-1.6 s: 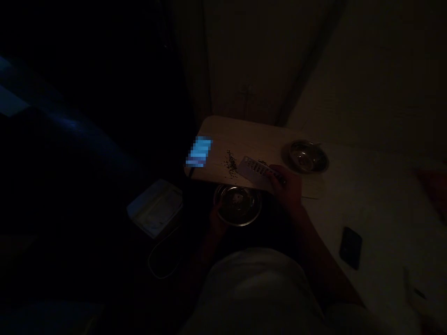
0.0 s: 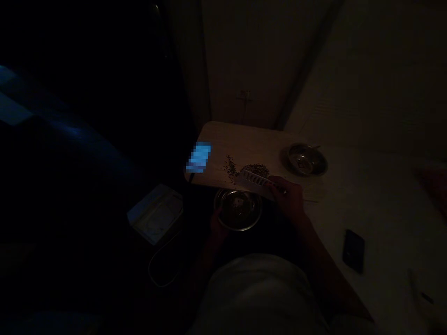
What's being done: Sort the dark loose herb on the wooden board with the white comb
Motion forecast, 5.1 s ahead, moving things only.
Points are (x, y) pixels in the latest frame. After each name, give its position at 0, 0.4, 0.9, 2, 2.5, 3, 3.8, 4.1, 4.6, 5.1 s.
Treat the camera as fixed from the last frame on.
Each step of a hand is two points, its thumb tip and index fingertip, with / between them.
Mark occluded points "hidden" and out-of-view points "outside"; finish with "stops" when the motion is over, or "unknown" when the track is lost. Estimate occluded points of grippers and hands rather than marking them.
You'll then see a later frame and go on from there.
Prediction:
pile of dark loose herb: (247, 170) (248, 171) (236, 170) (248, 167) (249, 167) (249, 167) (234, 170) stops

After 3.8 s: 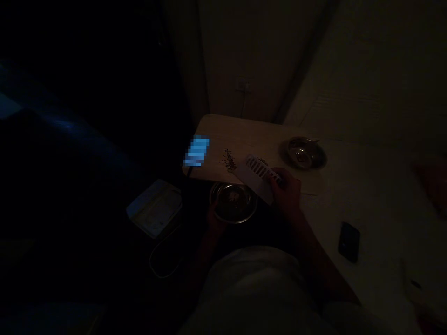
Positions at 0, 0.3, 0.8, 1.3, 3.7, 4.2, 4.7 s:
white plastic comb: (256, 177) (254, 182) (256, 182) (253, 182) (234, 171) (227, 156) (224, 156)
pile of dark loose herb: (232, 164) (231, 164) (232, 164) (232, 163) hidden (243, 170) (240, 168)
right hand: (268, 177)/(267, 173) (267, 181)/(267, 179) (266, 181)/(267, 180) (264, 181)/(265, 179) (250, 169)/(242, 170) (242, 156)/(232, 154) (239, 156)/(230, 153)

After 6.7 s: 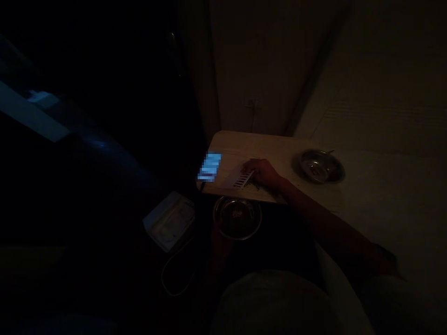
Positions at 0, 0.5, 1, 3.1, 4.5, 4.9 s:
white plastic comb: (240, 179) (244, 182) (256, 157) (311, 177) (317, 206) (296, 200)
round steel bowl: (237, 217) (236, 216) (238, 218) (257, 223) (276, 218) (264, 223)
left hand: (222, 218)/(225, 213) (219, 217)/(221, 208) (223, 218)/(225, 211) (243, 220)/(243, 211) (264, 225)/(264, 216) (248, 232)/(245, 223)
right hand: (253, 173)/(245, 176) (255, 175)/(248, 179) (268, 157)/(263, 155) (324, 185)/(325, 181) (339, 216)/(332, 209) (315, 208)/(312, 200)

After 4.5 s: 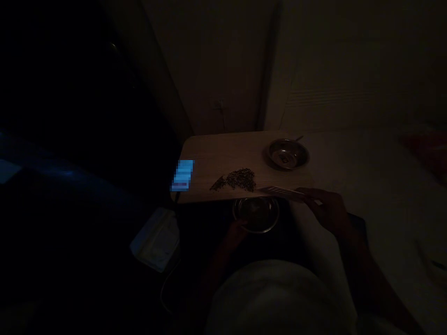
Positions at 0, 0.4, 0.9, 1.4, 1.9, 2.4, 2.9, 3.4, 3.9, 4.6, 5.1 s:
white plastic comb: (283, 194) (264, 192) (249, 183) (240, 186) (239, 189) (236, 192) (231, 194) (228, 194) (225, 196) (222, 201) (237, 189)
round steel bowl: (256, 212) (245, 220) (231, 223) (226, 219) (226, 222) (223, 220) stops
pile of dark loose herb: (237, 181) (237, 181) (224, 183) (220, 183) (223, 181) (237, 177) (237, 179) (237, 179) (237, 180) (236, 181) (216, 186)
left hand: (246, 222)/(245, 213) (231, 233)/(227, 224) (219, 228)/(219, 221) (217, 227)/(220, 218) (211, 230)/(215, 222) (209, 228)/(214, 218) stops
right hand: (301, 198)/(296, 193) (280, 196)/(277, 189) (258, 181)/(260, 176) (250, 185)/(249, 180) (246, 189)/(244, 183) (243, 193)/(241, 187) (240, 196)/(238, 190) (236, 196)/(233, 191) (234, 198)/(231, 193) (232, 202)/(227, 198) (247, 188)/(247, 184)

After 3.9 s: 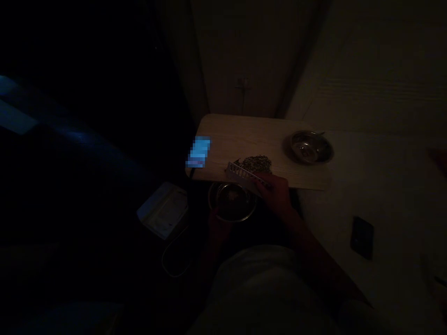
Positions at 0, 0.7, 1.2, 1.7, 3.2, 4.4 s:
white plastic comb: (244, 177) (241, 181) (257, 172) (260, 174) (297, 162) (293, 161)
pile of dark loose herb: (254, 165) (254, 165) (233, 167) (234, 166) (254, 166) (254, 166)
right hand: (254, 181)/(250, 175) (251, 184)/(246, 179) (270, 172)/(268, 169) (271, 171)/(271, 171) (309, 163)/(313, 162) (297, 169)/(304, 153)

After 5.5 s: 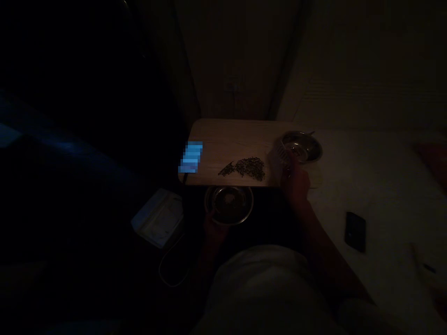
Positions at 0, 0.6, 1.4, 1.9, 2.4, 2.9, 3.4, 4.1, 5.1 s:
round steel bowl: (229, 203) (232, 205) (237, 205) (236, 204) (236, 205) (239, 207) (234, 204) stops
left hand: (215, 209)/(219, 202) (217, 209)/(219, 201) (225, 207)/(228, 202) (223, 207)/(226, 200) (222, 208)/(224, 201) (226, 209)/(228, 203) (224, 209)/(225, 202) stops

